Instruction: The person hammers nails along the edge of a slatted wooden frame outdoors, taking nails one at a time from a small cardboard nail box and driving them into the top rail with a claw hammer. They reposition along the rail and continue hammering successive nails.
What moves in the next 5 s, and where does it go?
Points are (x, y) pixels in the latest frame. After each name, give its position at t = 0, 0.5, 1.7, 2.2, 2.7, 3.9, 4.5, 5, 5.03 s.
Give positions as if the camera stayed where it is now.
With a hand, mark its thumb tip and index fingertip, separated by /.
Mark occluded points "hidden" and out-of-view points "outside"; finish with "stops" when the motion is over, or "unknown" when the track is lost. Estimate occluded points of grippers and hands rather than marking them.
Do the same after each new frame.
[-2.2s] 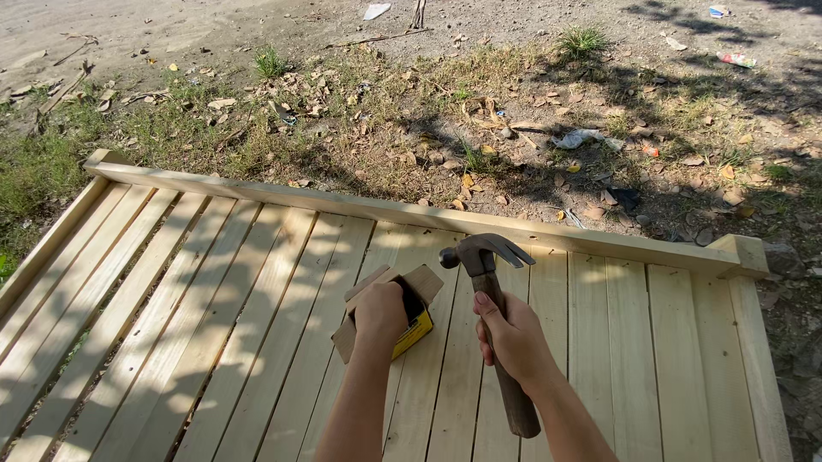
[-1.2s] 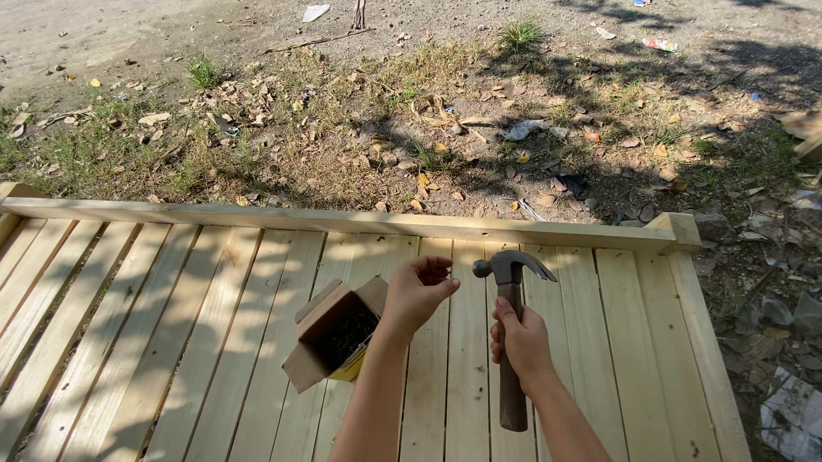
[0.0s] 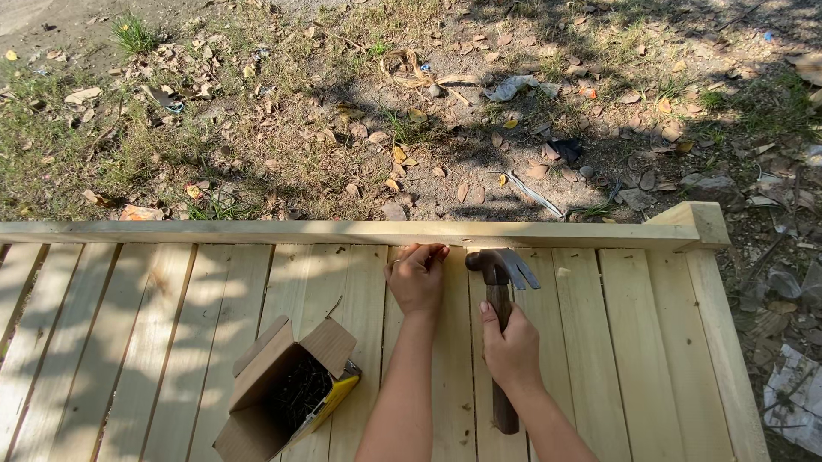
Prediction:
claw hammer: (498, 311) (498, 313) (495, 305) (490, 294) (494, 293) (399, 364) (436, 351) (467, 337) (470, 336)
left hand: (444, 248)/(441, 249) (443, 253)/(441, 255) (444, 290)/(441, 277) (444, 290)/(445, 284) (444, 283)/(446, 276) (312, 337)/(312, 334) (307, 347)/(311, 342) (342, 294)/(337, 300) (359, 290)/(356, 291)
right hand: (484, 305)/(488, 324) (482, 307)/(486, 325) (481, 304)/(493, 314) (470, 291)/(484, 310) (479, 283)/(484, 304) (381, 352)/(391, 379) (419, 340)/(422, 361) (454, 324)/(455, 348) (457, 324)/(458, 347)

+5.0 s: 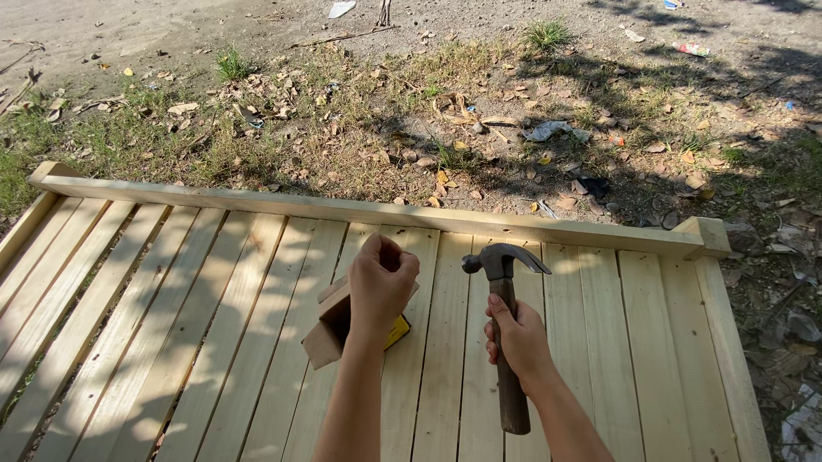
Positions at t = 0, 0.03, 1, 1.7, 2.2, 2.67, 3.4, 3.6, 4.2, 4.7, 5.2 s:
claw hammer: (502, 308) (504, 308) (508, 309) (509, 307) (500, 278) (494, 274) (500, 291) (499, 289) (503, 271) (507, 288) (479, 283)
yellow cardboard nail box: (349, 323) (349, 323) (349, 323) (349, 323) (349, 323) (349, 323) (349, 323) (349, 323) (349, 323) (349, 323) (366, 307)
small metal nail: hidden hidden (445, 241) (450, 242) (454, 243) (454, 242) (463, 244) (463, 244) (463, 244) (463, 244) hidden
left hand: (406, 258)/(401, 263) (419, 258)/(415, 260) (445, 247)/(444, 248) (451, 249)/(449, 249) (454, 251)/(453, 251) (456, 250)/(455, 254) (444, 269)/(445, 259) (447, 281)/(448, 270) (449, 274)/(450, 266) (455, 290)/(460, 285) (379, 338)/(378, 336)
right hand: (492, 295)/(490, 318) (494, 295)/(492, 318) (494, 302)/(501, 319) (494, 302)/(500, 321) (486, 276)/(494, 287) (476, 270)/(488, 286) (487, 286)/(497, 299) (484, 282)/(495, 293) (488, 267)/(496, 287) (495, 279)/(499, 305) (467, 269)/(464, 291)

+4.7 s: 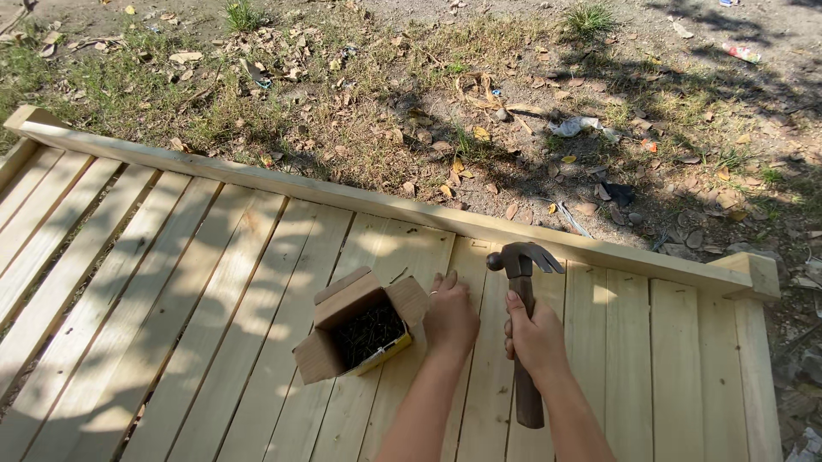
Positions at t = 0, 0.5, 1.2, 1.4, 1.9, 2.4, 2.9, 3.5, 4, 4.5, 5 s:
claw hammer: (521, 304) (496, 302) (755, 368) (734, 370) (670, 351) (676, 343) (616, 303) (515, 322) (481, 305) (477, 285) (479, 295)
yellow cardboard nail box: (361, 327) (367, 314) (625, 332) (625, 333) (643, 345) stops
small metal nail: hidden hidden hidden hidden hidden hidden (563, 308) (412, 268) (423, 235) (418, 234) (430, 236)
left hand: (463, 297)/(468, 291) (377, 345)/(377, 343) (647, 361)/(653, 356) (627, 331)/(627, 328) (617, 338)/(606, 338) (602, 319)/(597, 295) (562, 308)/(540, 287) (416, 268)/(411, 268) (427, 238)/(425, 238) (419, 235)/(418, 238) (430, 241)/(430, 240)
right hand: (510, 293)/(510, 320) (485, 285)/(478, 308) (742, 351)/(715, 363) (724, 352)/(700, 368) (663, 339)/(648, 360) (652, 327)/(648, 345) (576, 303)/(596, 302) (507, 307)/(502, 329) (472, 296)/(471, 312) (465, 274)/(471, 293) (470, 285)/(475, 302)

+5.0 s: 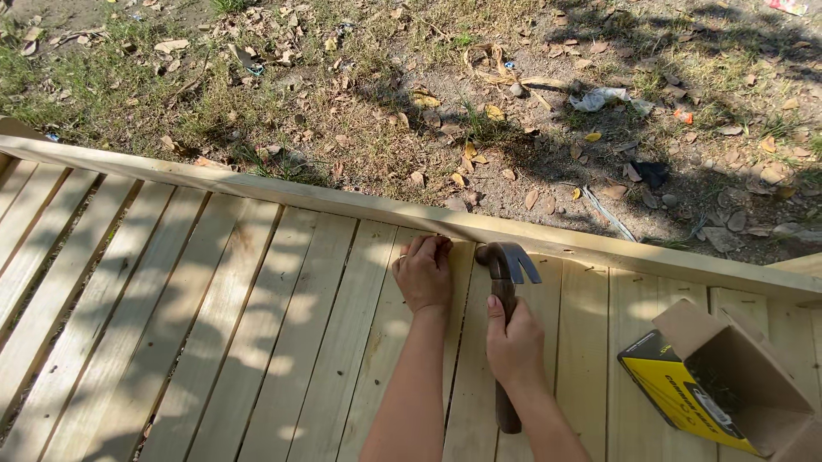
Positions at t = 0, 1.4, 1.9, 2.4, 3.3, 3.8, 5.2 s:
claw hammer: (503, 307) (504, 306) (502, 305) (501, 303) (511, 289) (545, 336) (767, 364)
left hand: (445, 245)/(444, 243) (450, 248)/(449, 250) (452, 248)/(453, 250) (440, 298)/(443, 278) (449, 298)/(449, 278) (445, 286)/(446, 272) (678, 324)/(672, 317)
right hand: (493, 296)/(499, 313) (490, 296)/(494, 316) (490, 297)/(497, 314) (488, 294)/(498, 311) (494, 291)/(497, 311) (540, 325)/(529, 345) (734, 345)/(723, 362)

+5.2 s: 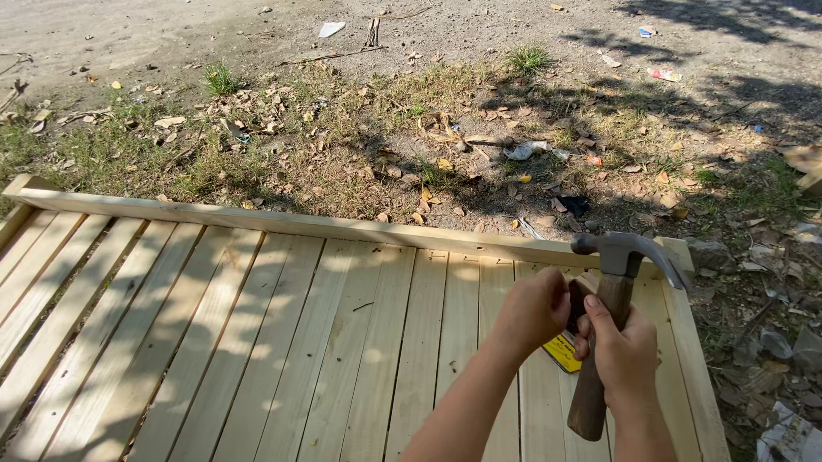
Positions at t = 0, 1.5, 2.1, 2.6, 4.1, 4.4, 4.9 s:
claw hammer: (611, 308) (424, 299) (416, 298) (417, 299) (422, 298) (421, 297) (421, 280)
small metal nail: hidden (363, 258) (367, 253) (369, 252) (377, 256) stops
left hand: (564, 296)/(561, 292) (369, 259)/(365, 259) (369, 258)/(368, 257) (369, 258)/(370, 256) (376, 262)/(377, 260) (376, 275)/(371, 271) (377, 295)/(376, 281)
right hand: (589, 298)/(587, 313) (413, 291)/(422, 306) (406, 291)/(410, 305) (409, 292)/(413, 308) (410, 292)/(422, 303) (409, 291)/(422, 301) (411, 280)/(420, 294)

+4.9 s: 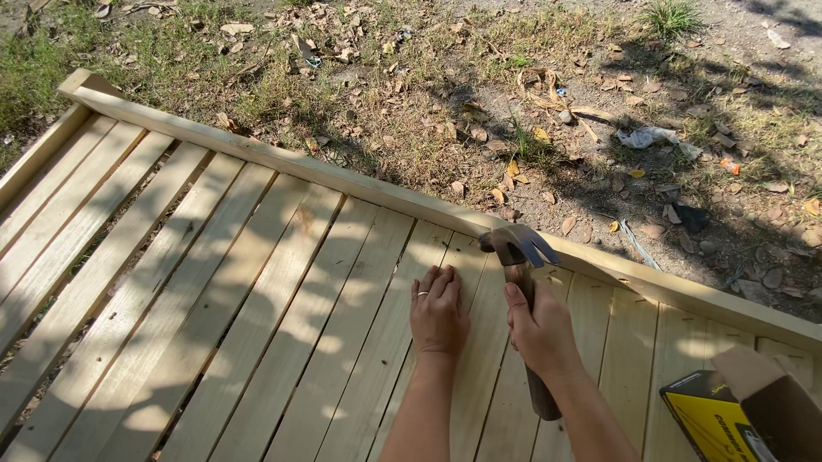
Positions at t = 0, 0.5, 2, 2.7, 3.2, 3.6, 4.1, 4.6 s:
claw hammer: (521, 293) (516, 274) (814, 265) (749, 264) (800, 268) (798, 280) (732, 230) (620, 165)
small metal nail: hidden hidden hidden hidden hidden hidden (670, 224) (576, 167)
left hand: (456, 290)/(456, 273) (458, 290)/(456, 271) (660, 298)/(664, 294) (677, 366)/(661, 356) (689, 357)/(681, 347) (699, 351)/(701, 346) (655, 227)/(661, 223) (586, 152)/(580, 154)
right hand: (511, 290)/(514, 306) (503, 269)/(506, 283) (776, 274)/(779, 265) (715, 271)/(719, 263) (761, 271)/(766, 266) (753, 282)/(766, 283) (691, 242)/(698, 237) (576, 165)/(584, 174)

